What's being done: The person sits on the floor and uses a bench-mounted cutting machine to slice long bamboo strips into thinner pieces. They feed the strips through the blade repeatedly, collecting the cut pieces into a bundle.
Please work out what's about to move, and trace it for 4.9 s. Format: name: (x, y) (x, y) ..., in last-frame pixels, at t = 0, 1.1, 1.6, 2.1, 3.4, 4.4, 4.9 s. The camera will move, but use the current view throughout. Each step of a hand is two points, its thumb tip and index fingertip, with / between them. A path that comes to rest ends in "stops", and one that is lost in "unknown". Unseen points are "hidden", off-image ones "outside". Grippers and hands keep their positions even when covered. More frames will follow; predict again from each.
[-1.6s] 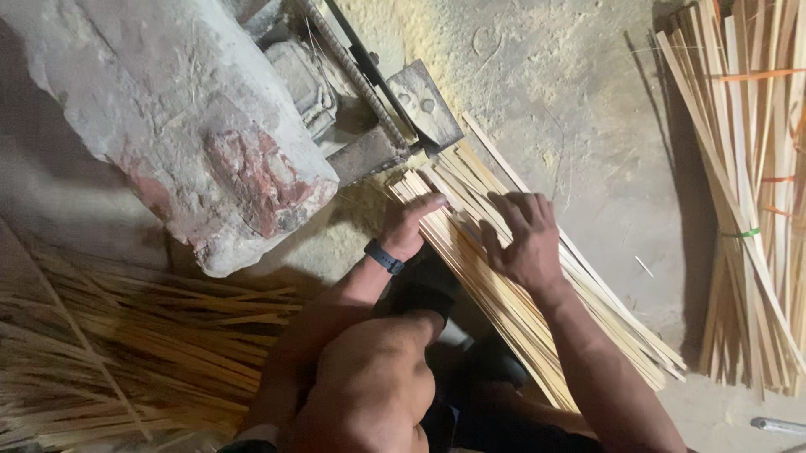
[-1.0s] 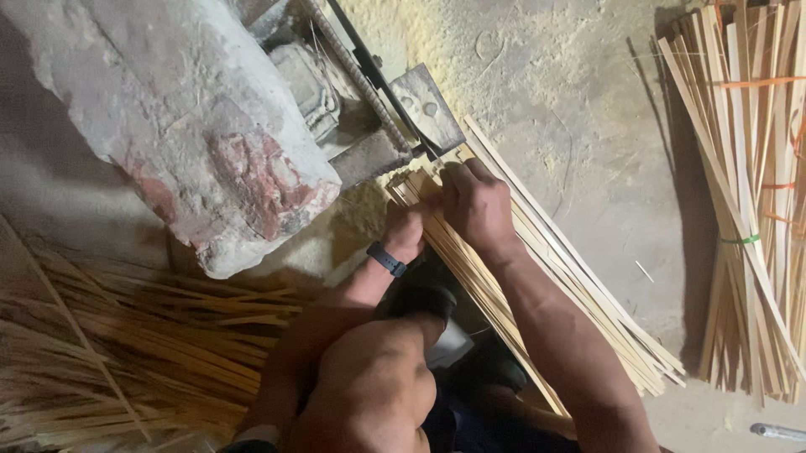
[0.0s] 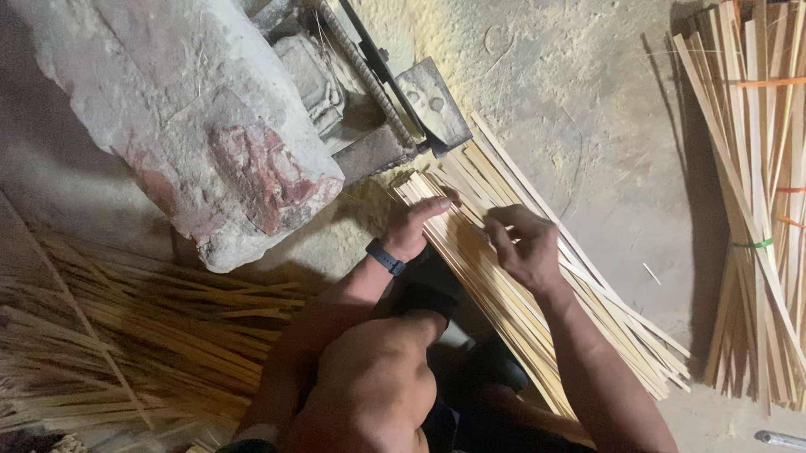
right hand: (486, 219)/(481, 215) (478, 209)/(474, 203) (478, 206)/(476, 197) (452, 182)/(455, 178) (473, 198)/(470, 184) (486, 222)/(491, 205) (453, 187)/(456, 189)

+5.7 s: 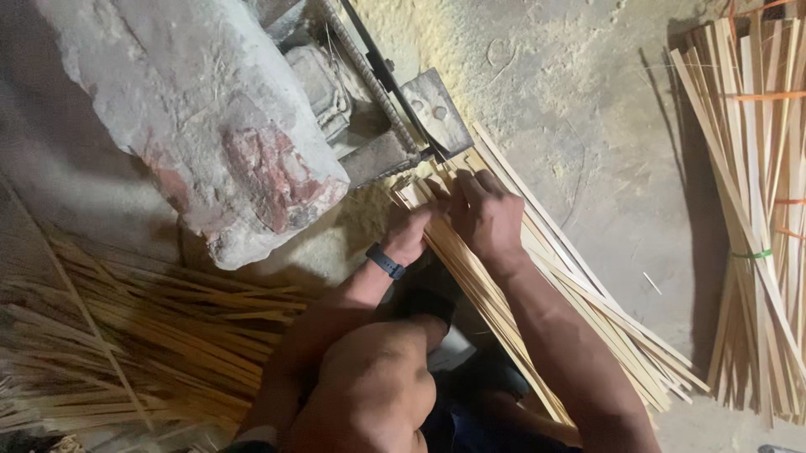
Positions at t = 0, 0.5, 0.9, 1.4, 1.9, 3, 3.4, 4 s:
bundle of pale bamboo strips: (479, 292) (489, 291) (483, 292) (483, 293) (494, 303) (482, 292) (489, 294) (492, 295)
right hand: (457, 188)/(459, 191) (487, 235)/(490, 222) (469, 202)/(468, 199) (448, 198)/(461, 198) (518, 241)/(539, 218) (474, 200)/(471, 202) (473, 205)/(473, 198) (514, 262)/(516, 266)

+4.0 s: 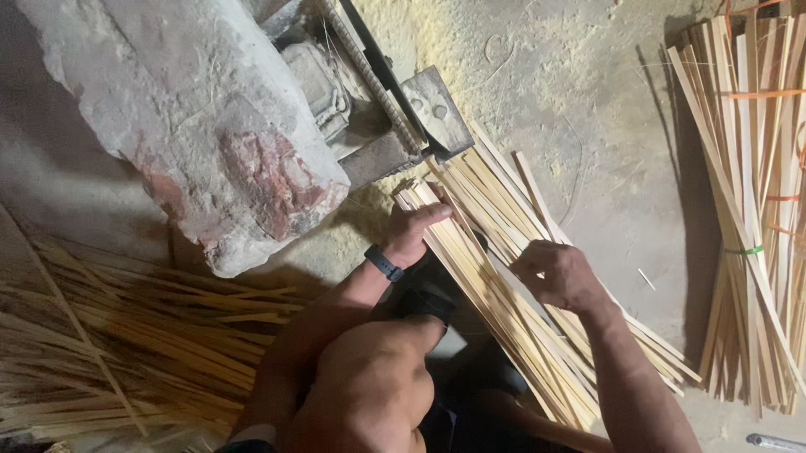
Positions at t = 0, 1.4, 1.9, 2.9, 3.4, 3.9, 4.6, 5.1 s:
left hand: (443, 210)/(450, 208) (440, 207)/(447, 201) (443, 212)/(452, 196) (449, 209)/(454, 199) (440, 203)/(452, 200) (437, 205)/(444, 197) (425, 206)/(434, 196) (433, 206)/(439, 196)
right hand: (513, 261)/(515, 265) (476, 207)/(475, 205) (485, 221)/(488, 206) (485, 243)/(483, 229) (492, 224)/(490, 217) (471, 199)/(469, 193) (457, 187)/(456, 183) (450, 187)/(453, 184)

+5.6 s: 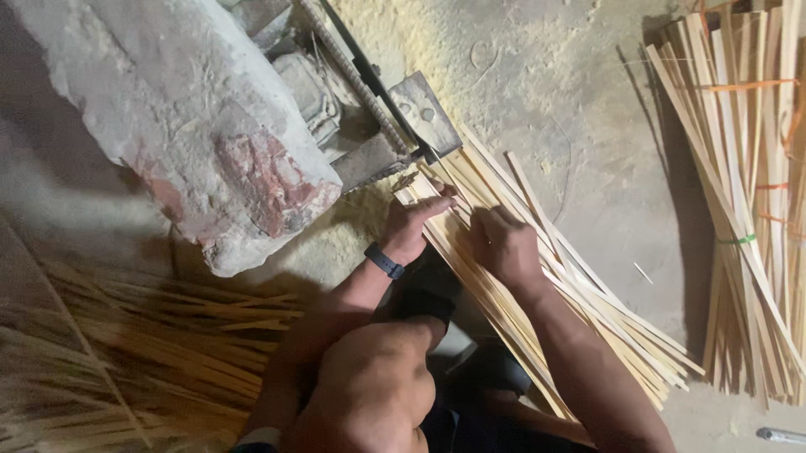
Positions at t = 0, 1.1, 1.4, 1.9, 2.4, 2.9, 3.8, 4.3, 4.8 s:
right hand: (472, 219)/(471, 214) (475, 205)/(475, 197) (434, 184)/(444, 185) (473, 204)/(471, 204) (479, 224)/(484, 205) (459, 194)/(458, 184) (455, 189)/(452, 190) (476, 224)/(478, 216) (459, 194)/(456, 184)

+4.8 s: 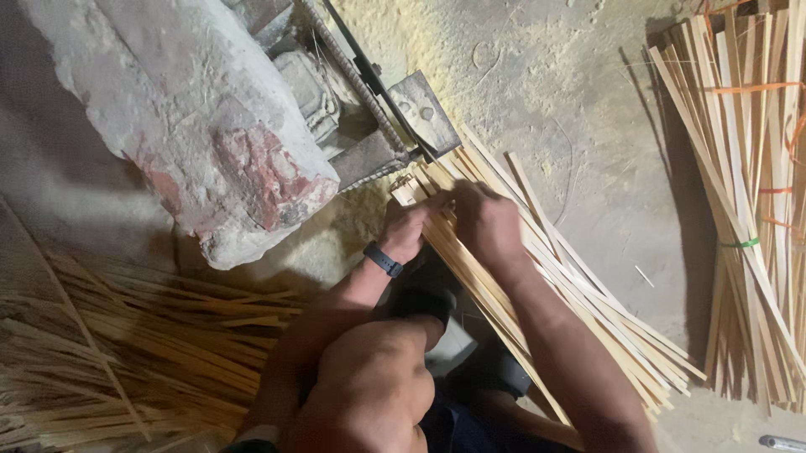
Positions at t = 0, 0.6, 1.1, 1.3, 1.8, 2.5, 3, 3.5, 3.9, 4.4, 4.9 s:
right hand: (456, 195)/(453, 185) (469, 202)/(467, 193) (475, 209)/(476, 196) (466, 241)/(467, 228) (472, 208)/(469, 197) (468, 201)/(466, 194) (438, 180)/(447, 185) (475, 213)/(471, 200) (463, 197)/(463, 193) (472, 208)/(480, 215) (443, 173)/(452, 183)

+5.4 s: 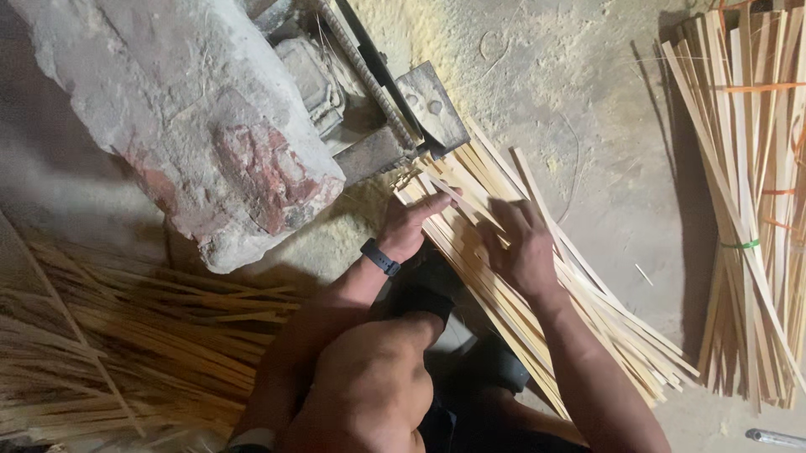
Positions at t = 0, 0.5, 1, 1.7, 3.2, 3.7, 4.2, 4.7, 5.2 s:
left hand: (443, 201)/(454, 196) (430, 211)/(440, 201) (439, 204)/(440, 191) (433, 209)/(439, 191) (427, 206)/(441, 192) (437, 201)/(454, 189) (435, 198)/(440, 193) (443, 196)/(447, 188) (437, 199)/(439, 205)
right hand: (486, 231)/(495, 215) (469, 191)/(486, 212) (478, 197)/(491, 214) (477, 202)/(477, 204) (469, 195)/(467, 182) (484, 229)/(489, 206) (454, 184)/(451, 172) (479, 213)/(477, 203) (474, 203)/(475, 191)

